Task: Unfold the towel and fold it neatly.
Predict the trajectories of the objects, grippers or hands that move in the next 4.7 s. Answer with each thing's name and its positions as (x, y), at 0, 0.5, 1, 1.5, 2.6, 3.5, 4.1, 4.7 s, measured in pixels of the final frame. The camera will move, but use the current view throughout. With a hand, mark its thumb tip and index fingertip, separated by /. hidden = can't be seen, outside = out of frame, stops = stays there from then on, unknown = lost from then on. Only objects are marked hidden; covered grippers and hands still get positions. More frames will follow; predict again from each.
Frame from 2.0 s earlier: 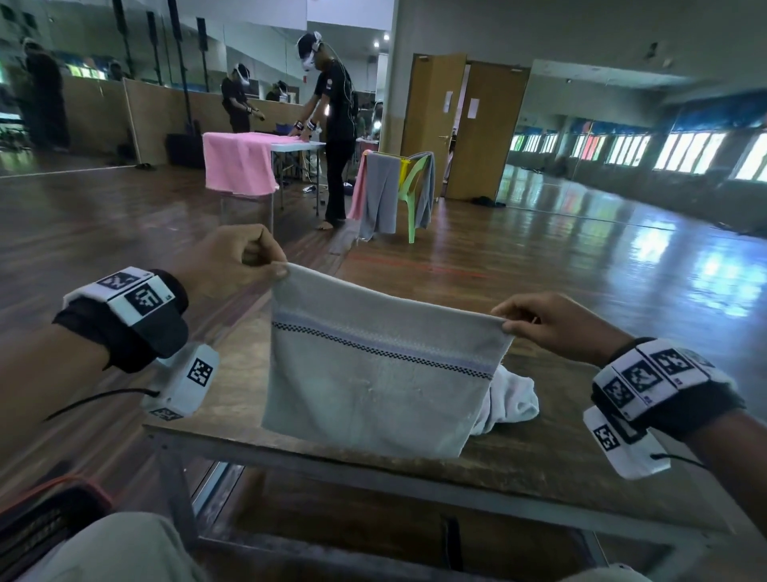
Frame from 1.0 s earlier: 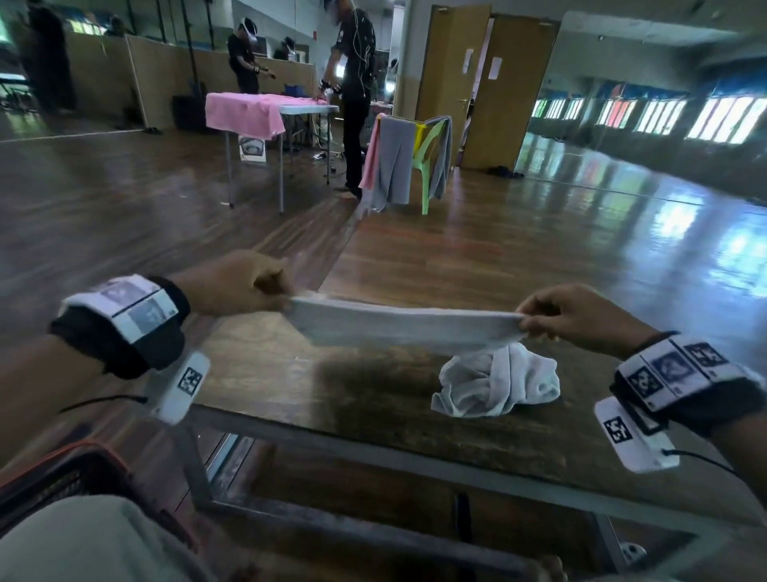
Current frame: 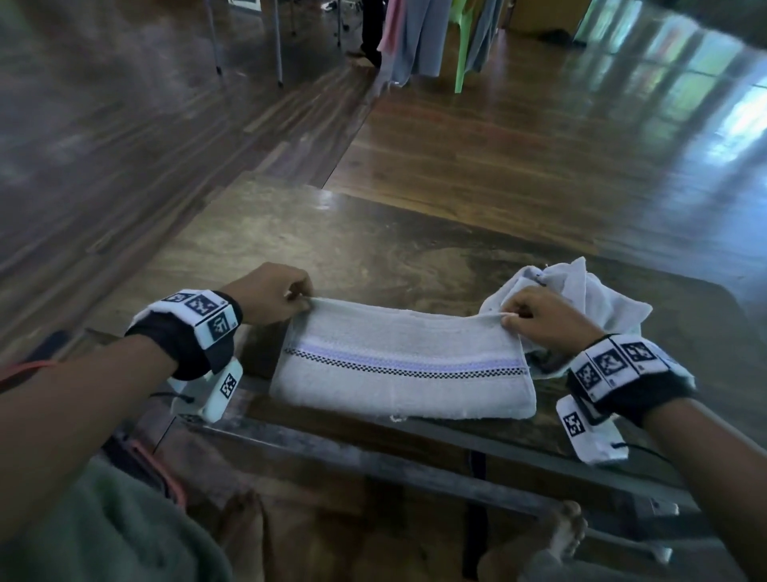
white towel with checkered stripe: (405, 362) (403, 362) (398, 267) (370, 303) (372, 304) (317, 316) (291, 294) (327, 305)
left hand: (306, 302)/(307, 297) (307, 307)/(303, 300) (269, 221)/(279, 212) (244, 333)/(254, 315) (269, 323)/(270, 320) (258, 326)/(220, 333) (219, 247)/(207, 234) (323, 367)/(327, 349)
right hand: (501, 318)/(500, 326) (499, 312)/(498, 316) (525, 244)/(521, 228) (469, 354)/(466, 343) (461, 346)/(451, 344) (279, 258)/(278, 250) (319, 191)/(312, 187) (389, 286)/(387, 290)

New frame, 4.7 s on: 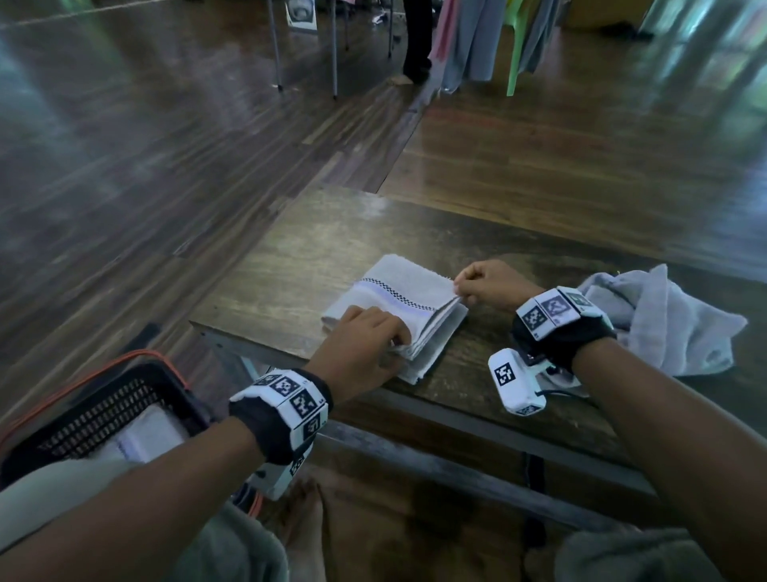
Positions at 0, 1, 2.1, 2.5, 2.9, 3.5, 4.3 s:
white towel with checkered stripe: (399, 306) (415, 321) (441, 365) (443, 365) (444, 362) stops
left hand: (396, 365)/(401, 348) (382, 312)/(390, 296) (412, 313)/(412, 310) (410, 309)/(412, 309) (408, 301)/(407, 302) (409, 295)/(408, 297) (418, 333)/(412, 301)
right hand: (456, 290)/(456, 294) (455, 358)/(421, 348) (496, 319)/(492, 317) (491, 321)/(495, 320) (500, 316)/(497, 319) (493, 314)/(482, 316) (478, 348)/(483, 316)

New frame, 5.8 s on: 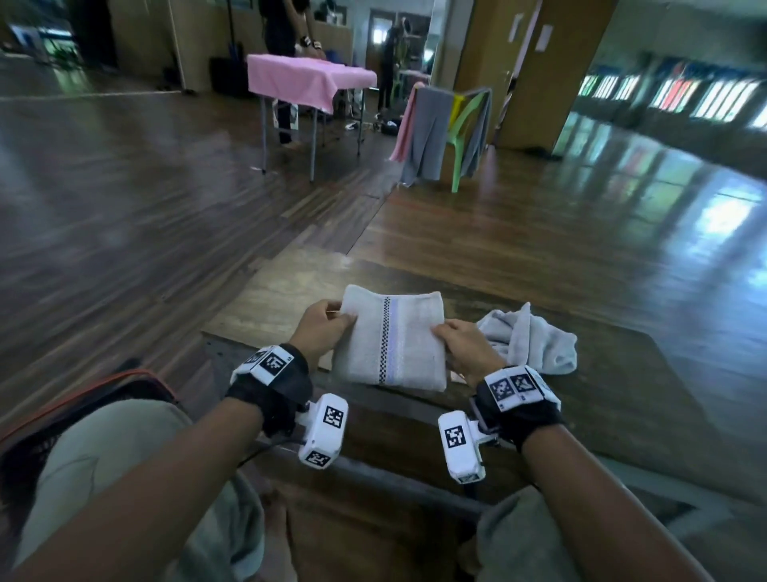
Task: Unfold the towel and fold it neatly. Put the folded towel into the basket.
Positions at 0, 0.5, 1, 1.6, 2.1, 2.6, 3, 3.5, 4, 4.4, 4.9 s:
white towel with checkered stripe: (392, 338) (352, 294) (153, 341) (97, 463) (103, 460) (108, 458) (112, 456) (116, 466) (111, 458) stops
left hand: (354, 312)/(349, 306) (297, 257)/(290, 247) (63, 325)/(53, 315) (35, 480)/(29, 475) (63, 478)/(70, 474) (67, 482)/(61, 480) (61, 466)/(44, 464) (102, 468)/(81, 459) (101, 471)/(92, 489) (41, 355)/(25, 363) (171, 260)/(149, 266)
right hand: (432, 328)/(426, 334) (406, 272)/(399, 283) (216, 296)/(209, 304) (139, 418)/(135, 427) (136, 430)/(140, 435) (137, 429)/(139, 430) (127, 425)/(130, 409) (130, 452)/(131, 429) (142, 448)/(155, 441) (116, 330)/(125, 320) (275, 269)/(289, 264)

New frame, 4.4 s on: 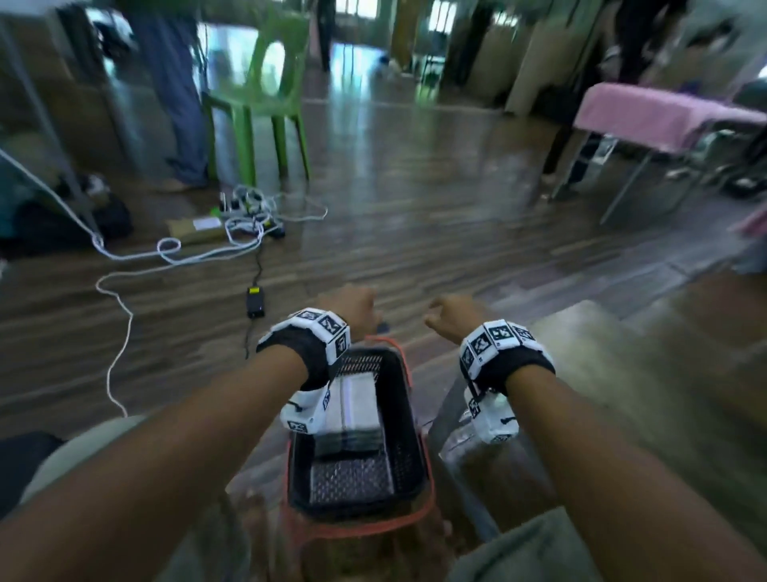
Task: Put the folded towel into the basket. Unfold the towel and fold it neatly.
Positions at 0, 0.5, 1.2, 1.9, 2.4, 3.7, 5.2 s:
left hand: (378, 318)/(365, 317) (547, 307)/(512, 298) outside outside outside outside outside
right hand: (424, 322)/(430, 314) (647, 365)/(656, 360) outside outside outside unknown

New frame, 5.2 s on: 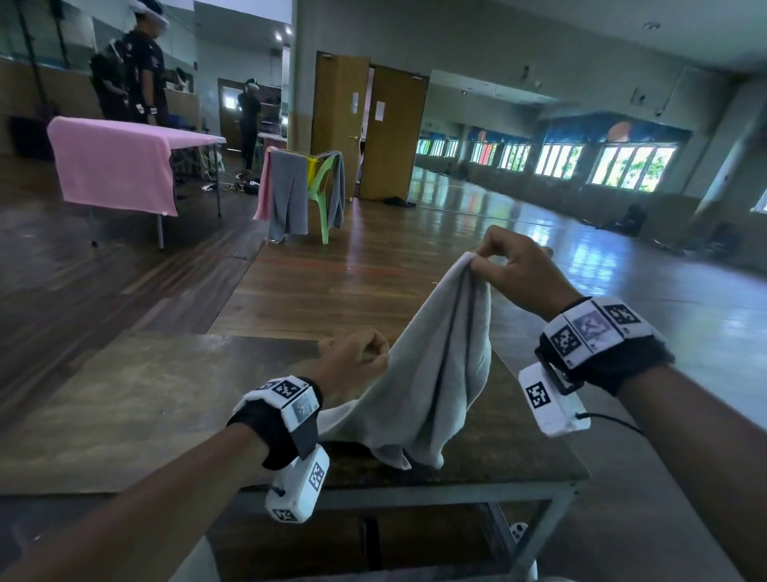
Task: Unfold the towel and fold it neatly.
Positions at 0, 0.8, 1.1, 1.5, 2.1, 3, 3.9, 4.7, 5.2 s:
white towel with checkered stripe: (429, 378) (366, 389) (352, 343) (347, 249) (327, 293) (353, 261) (322, 284) (308, 277) (349, 277)
left hand: (390, 356)/(385, 363) (383, 246)/(384, 245) (370, 204)/(364, 203) (293, 162)/(290, 170) (332, 98)/(335, 106) (359, 95)/(356, 96) (361, 112)/(366, 110) (354, 159)/(332, 169) (273, 163)/(258, 173)
right hand: (470, 256)/(483, 263) (401, 243)/(410, 244) (409, 173)/(417, 168) (439, 120)/(449, 117) (355, 139)/(363, 138) (362, 115)/(366, 123) (360, 161)/(365, 167) (367, 132)/(371, 137) (474, 104)/(477, 111)

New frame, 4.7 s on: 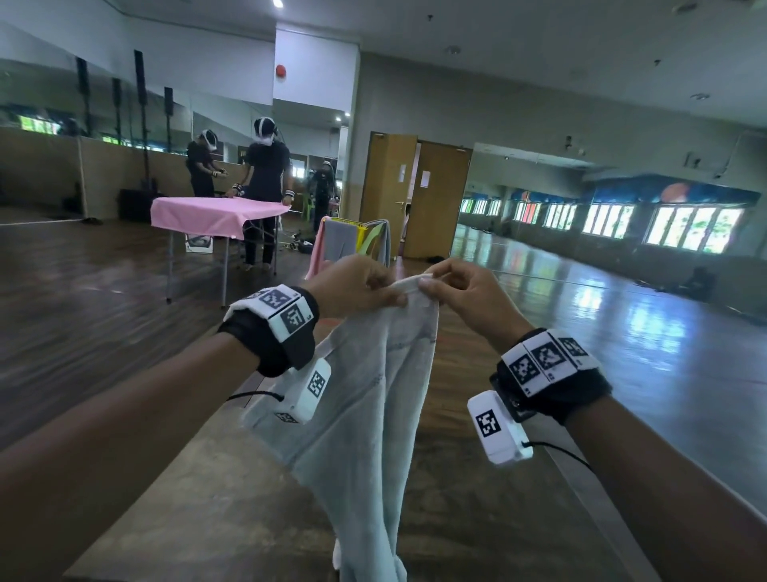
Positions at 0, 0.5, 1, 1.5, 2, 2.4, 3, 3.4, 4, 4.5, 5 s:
white towel with checkered stripe: (363, 414) (399, 410) (417, 324) (414, 352) (386, 396) (368, 490) (368, 493) (371, 487) (368, 495) (368, 495) (376, 462)
left hand: (408, 302)/(388, 305) (337, 298)/(324, 303) (323, 122)/(311, 119) (332, 162)/(323, 162) (319, 249)/(315, 249) (300, 445)/(295, 449) (294, 526)/(295, 532) (293, 511)/(292, 514) (284, 553)/(287, 542) (286, 535)/(289, 528) (296, 459)/(296, 458)
right hand: (420, 282)/(424, 284) (518, 253)/(521, 259) (606, 136)/(606, 135) (560, 182)/(554, 176) (491, 262)/(487, 259) (459, 465)/(450, 465) (440, 543)/(439, 549) (450, 531)/(444, 526) (448, 569)/(441, 550) (448, 559)/(440, 548) (458, 477)/(452, 472)

